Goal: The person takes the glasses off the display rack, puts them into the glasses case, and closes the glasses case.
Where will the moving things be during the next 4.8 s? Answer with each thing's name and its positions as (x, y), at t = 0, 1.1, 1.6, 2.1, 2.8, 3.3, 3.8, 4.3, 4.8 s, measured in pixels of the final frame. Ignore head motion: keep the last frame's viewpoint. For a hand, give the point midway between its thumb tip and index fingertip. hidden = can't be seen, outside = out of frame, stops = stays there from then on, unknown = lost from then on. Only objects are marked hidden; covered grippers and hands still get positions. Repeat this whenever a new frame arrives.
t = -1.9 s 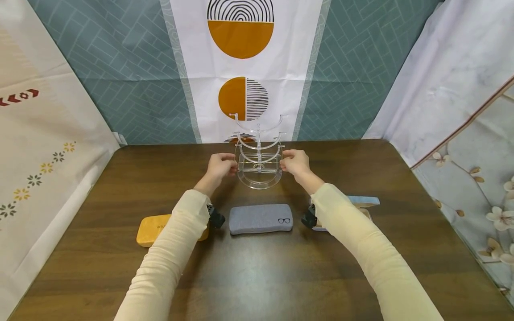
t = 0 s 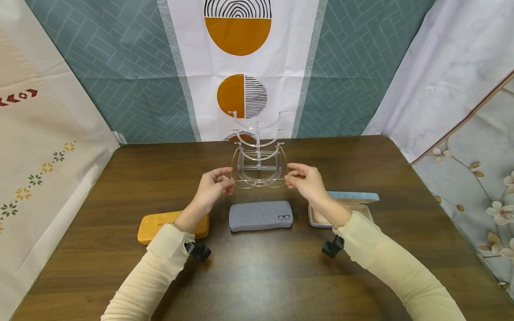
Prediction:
thin gold-framed glasses: (260, 182) (262, 197) stops
left hand: (231, 175) (232, 187) (233, 192) (237, 195) (240, 200) (239, 199) stops
right hand: (284, 171) (288, 185) (289, 187) stops

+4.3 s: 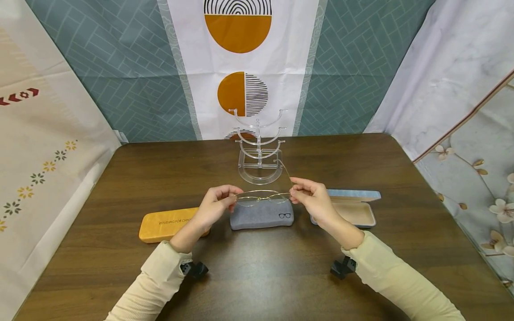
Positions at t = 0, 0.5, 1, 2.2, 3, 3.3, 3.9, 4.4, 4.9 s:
thin gold-framed glasses: (263, 198) (263, 199) (264, 198) (263, 198) (263, 198) (263, 198) (271, 200) (285, 202) (294, 203)
left hand: (237, 196) (236, 196) (236, 197) (237, 197) (237, 196) (236, 196) (245, 199) (258, 203) (267, 203)
right hand: (289, 186) (287, 187) (285, 188) (284, 191) (283, 193) (285, 192) (294, 195) (308, 200) (318, 201)

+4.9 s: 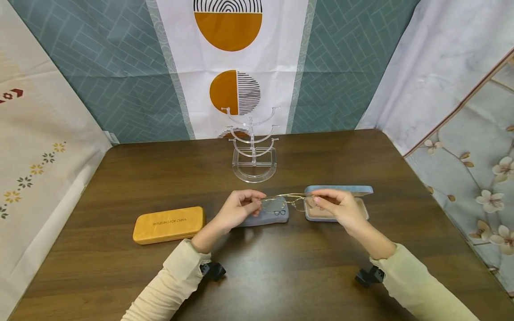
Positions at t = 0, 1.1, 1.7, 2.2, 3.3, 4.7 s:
thin gold-framed glasses: (288, 200) (308, 201) (319, 202) (328, 203) (333, 204) (335, 207)
left hand: (261, 201) (282, 203) (292, 204) (302, 205) (308, 203) (310, 204)
right hand: (312, 198) (332, 198) (343, 200) (351, 200) (356, 203) (357, 205)

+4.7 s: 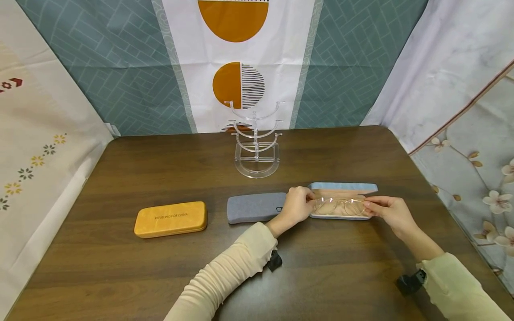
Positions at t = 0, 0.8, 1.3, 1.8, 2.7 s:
left hand: (313, 201) (311, 200) (310, 189) (315, 179) (318, 188)
right hand: (361, 203) (364, 202) (371, 195) (372, 185) (367, 187)

